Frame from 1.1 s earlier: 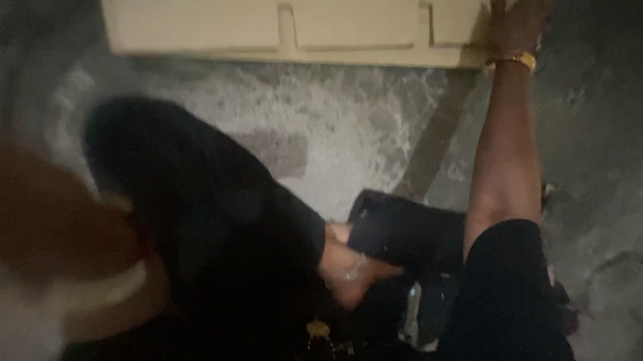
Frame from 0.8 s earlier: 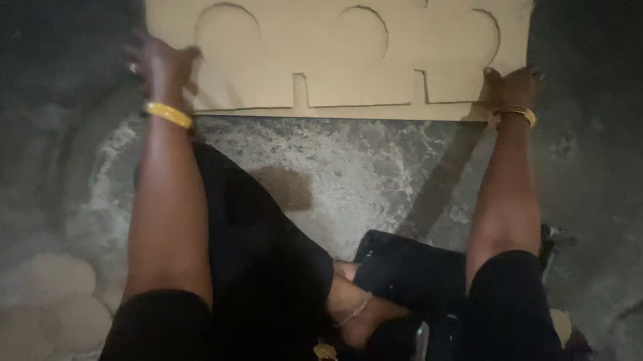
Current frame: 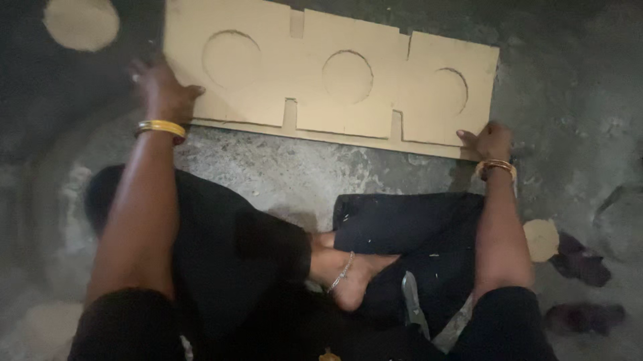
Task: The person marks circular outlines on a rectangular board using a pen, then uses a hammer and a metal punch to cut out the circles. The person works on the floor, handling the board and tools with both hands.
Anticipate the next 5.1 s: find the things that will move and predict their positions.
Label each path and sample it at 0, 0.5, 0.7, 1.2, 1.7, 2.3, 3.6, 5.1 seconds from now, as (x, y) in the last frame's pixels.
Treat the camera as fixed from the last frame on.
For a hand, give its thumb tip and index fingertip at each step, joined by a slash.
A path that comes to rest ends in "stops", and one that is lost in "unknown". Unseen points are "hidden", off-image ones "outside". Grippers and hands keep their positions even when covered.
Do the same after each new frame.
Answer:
stacked cardboard sheets with three circular cutouts on top: (340, 78) (341, 79) (341, 79) (335, 81) (333, 83) (334, 81) (342, 94) (321, 122)
left hand: (207, 86)/(147, 50) (206, 90)/(161, 46) (206, 92)/(160, 53) (193, 98)/(157, 84) (191, 97)/(153, 59) (190, 96)/(156, 61) (183, 129)/(171, 77) (163, 181)/(151, 109)
right hand: (453, 128)/(476, 125) (448, 128)/(476, 123) (451, 128)/(469, 127) (447, 132)/(467, 137) (444, 136)/(471, 144) (444, 139)/(477, 134) (455, 162)/(479, 140) (445, 195)/(468, 152)

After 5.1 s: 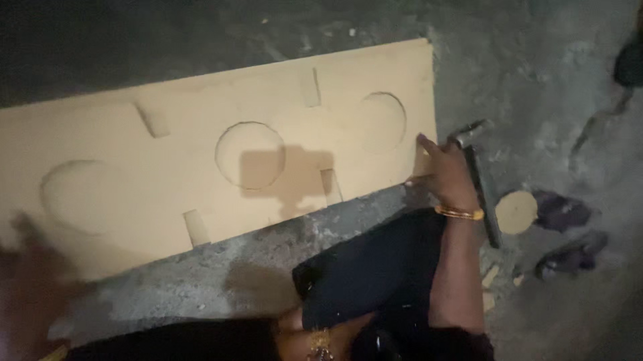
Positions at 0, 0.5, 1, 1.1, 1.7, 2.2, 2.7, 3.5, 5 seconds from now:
stacked cardboard sheets with three circular cutouts on top: (247, 156) (243, 136) (245, 125) (246, 126) (249, 137) (254, 136) (249, 129) (245, 124) (254, 137)
left hand: (96, 287)/(35, 220) (83, 268)/(22, 197) (86, 233)/(27, 172) (102, 233)/(75, 176) (125, 211)/(118, 180) (134, 208)/(118, 171) (127, 204)/(117, 182) (143, 214)/(104, 167) (155, 221)/(129, 137)
right hand: (408, 186)/(421, 133) (408, 168)/(419, 123) (405, 149)/(422, 94) (392, 149)/(389, 111) (379, 151)/(376, 123) (384, 146)/(380, 123) (374, 140)/(375, 128) (372, 141)/(378, 103) (366, 140)/(378, 78)

